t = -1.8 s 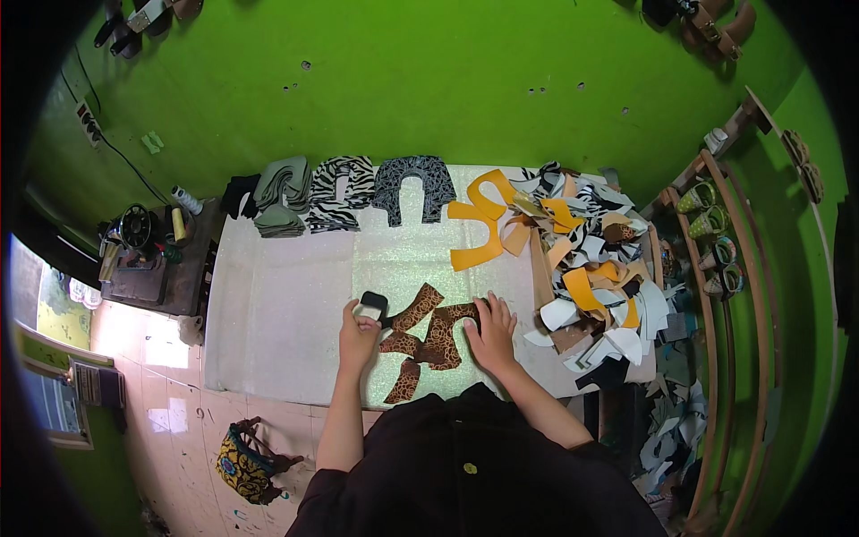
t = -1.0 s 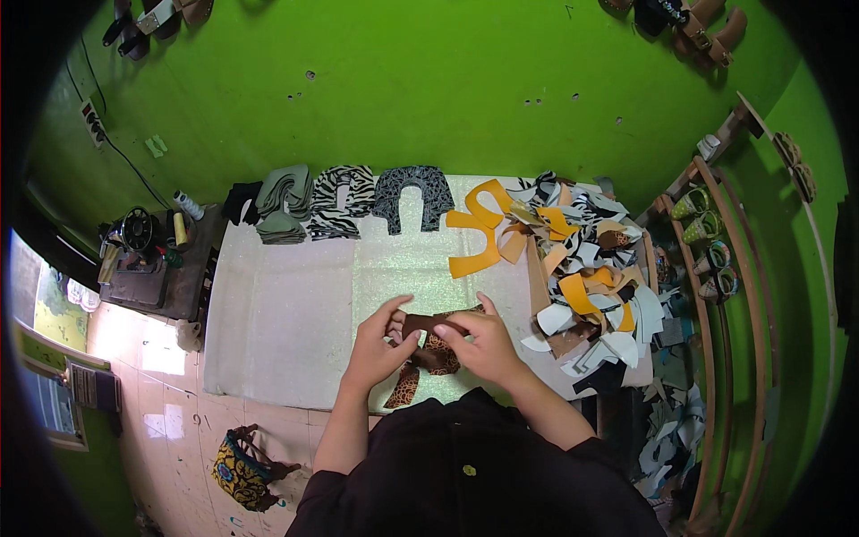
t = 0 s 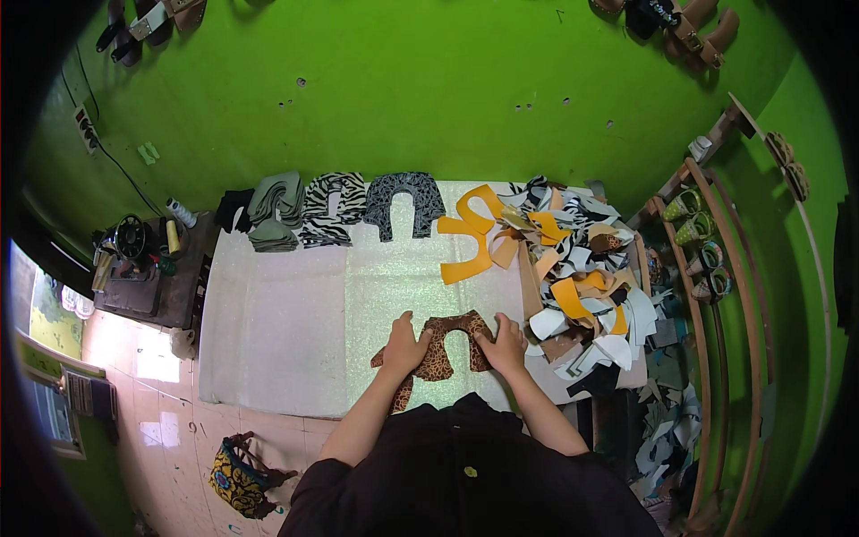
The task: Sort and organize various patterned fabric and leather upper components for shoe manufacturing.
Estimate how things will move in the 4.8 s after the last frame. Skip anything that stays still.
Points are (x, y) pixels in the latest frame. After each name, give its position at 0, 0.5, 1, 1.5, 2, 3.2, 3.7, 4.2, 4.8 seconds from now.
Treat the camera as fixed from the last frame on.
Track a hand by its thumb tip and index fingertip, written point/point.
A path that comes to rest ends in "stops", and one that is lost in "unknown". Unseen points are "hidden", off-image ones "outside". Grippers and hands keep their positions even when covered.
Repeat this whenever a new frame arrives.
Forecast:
leopard-print U-shaped upper: (403, 388) (403, 388) (403, 388) (391, 371) (371, 358) (415, 375) (453, 334) (457, 322) (460, 319)
left hand: (429, 334)/(406, 313) (454, 358)/(419, 327) (451, 345)/(435, 317) (404, 367)/(399, 339) (414, 354)/(409, 346) (427, 351)/(425, 349) (428, 332)/(429, 331) (437, 334)/(417, 313) (451, 354)/(427, 317)
right hand: (476, 339)/(500, 314) (470, 353)/(504, 320) (469, 339)/(486, 314) (458, 341)/(481, 312) (419, 366)/(421, 348) (441, 358)/(440, 346) (479, 334)/(483, 329) (478, 328)/(490, 314) (471, 349)/(490, 325)

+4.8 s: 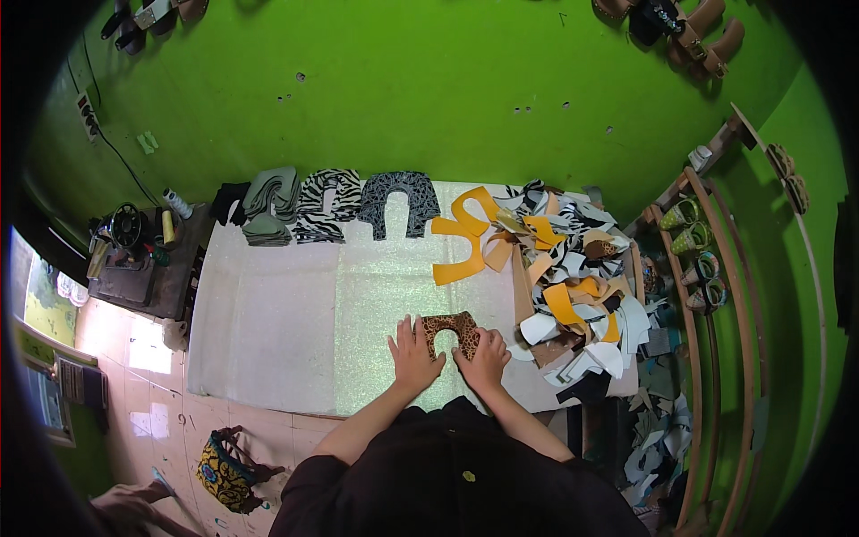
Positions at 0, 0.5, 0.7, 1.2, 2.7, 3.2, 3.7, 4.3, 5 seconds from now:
small zebra-print strip: hidden hidden hidden hidden (468, 287) (432, 294) (358, 248) (320, 227) (324, 227)
left hand: (440, 356)/(417, 319) (443, 339)/(446, 319) (452, 335)/(456, 308) (452, 337)/(455, 315) (444, 293)/(446, 297) (427, 302)/(410, 263) (359, 267)/(362, 237) (317, 244)/(322, 209) (419, 292)/(418, 283)
right hand: (460, 352)/(480, 329) (458, 353)/(473, 332) (456, 353)/(468, 329) (460, 354)/(469, 329) (482, 296)/(486, 286) (456, 302)/(453, 302) (438, 305)/(437, 294) (444, 314)/(443, 306) (547, 290)/(543, 283)

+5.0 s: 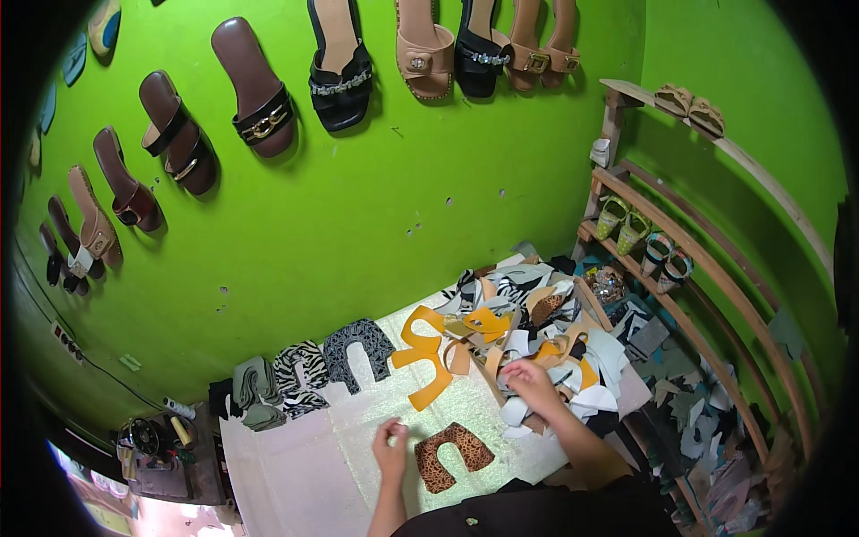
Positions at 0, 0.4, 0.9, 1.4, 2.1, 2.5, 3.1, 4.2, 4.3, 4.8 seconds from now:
zebra-print U-shaped upper: (511, 295) (511, 293) (522, 300) (512, 361) (526, 424) (438, 417) (305, 384) (309, 353) (302, 353) (295, 353)
left hand: (403, 428)/(398, 420) (449, 417)/(445, 409) (442, 416)/(440, 409) (509, 390)/(489, 365) (495, 422)/(497, 415) (451, 442)/(394, 418) (293, 409)/(274, 392) (313, 375)/(308, 361) (306, 371)/(303, 358) (275, 425)/(280, 420)
right hand: (506, 378)/(501, 372) (521, 300)/(523, 292) (531, 319)/(540, 300) (524, 398)/(538, 369) (551, 414)/(553, 404) (479, 450)/(479, 448) (341, 403)/(346, 403) (319, 370)/(325, 353) (307, 371)/(308, 351) (402, 400)/(399, 380)

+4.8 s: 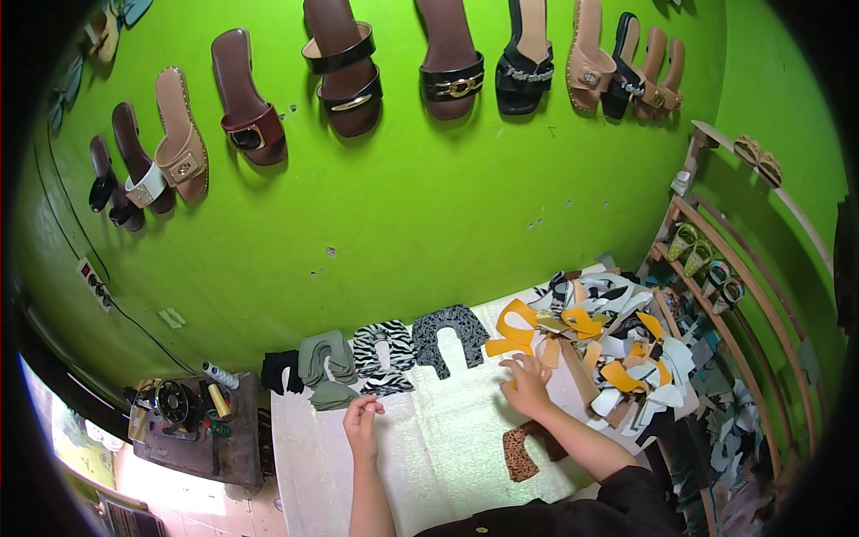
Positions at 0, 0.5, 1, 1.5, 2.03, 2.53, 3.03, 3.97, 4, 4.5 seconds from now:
small zebra-print strip: hidden (558, 285) (549, 292) (553, 296) (526, 307) (547, 308) (539, 298) (567, 341) (565, 343) (546, 356)
zebra-print piece with pale backing: hidden hidden (562, 284) (562, 284) (562, 284) (562, 284) (562, 284) (556, 297) (552, 300) (544, 306)
left hand: (371, 404)/(375, 398) (524, 407)/(522, 397) (549, 364)/(547, 355) (545, 311)/(538, 295) (530, 316)/(521, 310) (541, 314)/(540, 301) (542, 303)/(540, 303) (562, 347)/(555, 349) (562, 348)/(554, 351) (540, 361)/(533, 368)
right hand: (504, 386)/(503, 366) (575, 303)/(572, 299) (549, 282)/(559, 273) (566, 291)/(571, 290) (587, 314)/(591, 308) (595, 307)/(589, 304) (601, 296)/(600, 294) (554, 303)/(549, 288) (552, 300)/(547, 284) (558, 322)/(543, 301)

